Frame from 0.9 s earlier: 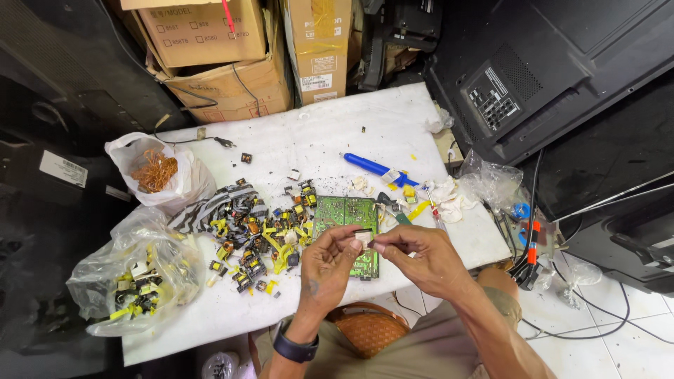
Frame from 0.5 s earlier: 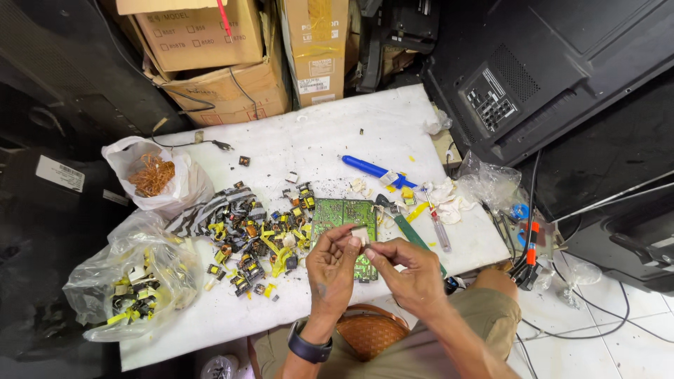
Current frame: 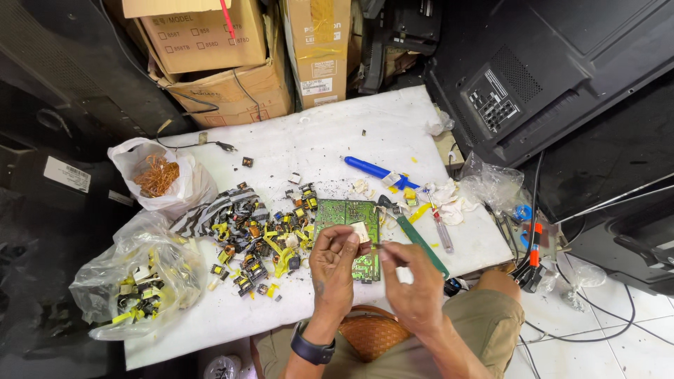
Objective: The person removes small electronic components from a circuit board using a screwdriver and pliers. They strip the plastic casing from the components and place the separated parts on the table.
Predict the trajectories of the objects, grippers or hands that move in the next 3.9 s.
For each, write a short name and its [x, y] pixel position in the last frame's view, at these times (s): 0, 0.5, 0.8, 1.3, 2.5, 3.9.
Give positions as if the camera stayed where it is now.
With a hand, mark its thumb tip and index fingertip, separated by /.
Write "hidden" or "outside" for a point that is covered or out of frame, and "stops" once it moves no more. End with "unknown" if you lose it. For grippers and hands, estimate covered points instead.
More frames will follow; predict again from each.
small white and black electronic component: [360, 234] [364, 242] [366, 242] [365, 242] [375, 253] [373, 250]
left hand: [356, 237]/[353, 232] [366, 253]/[365, 238] [361, 252]/[367, 238] [359, 253]/[361, 247] [362, 255]/[355, 265] [369, 254]/[367, 251]
right hand: [382, 257]/[384, 246] [376, 252]/[375, 240] [372, 252]/[374, 245] [365, 255]/[367, 258] [372, 262]/[389, 279] [382, 257]/[383, 252]

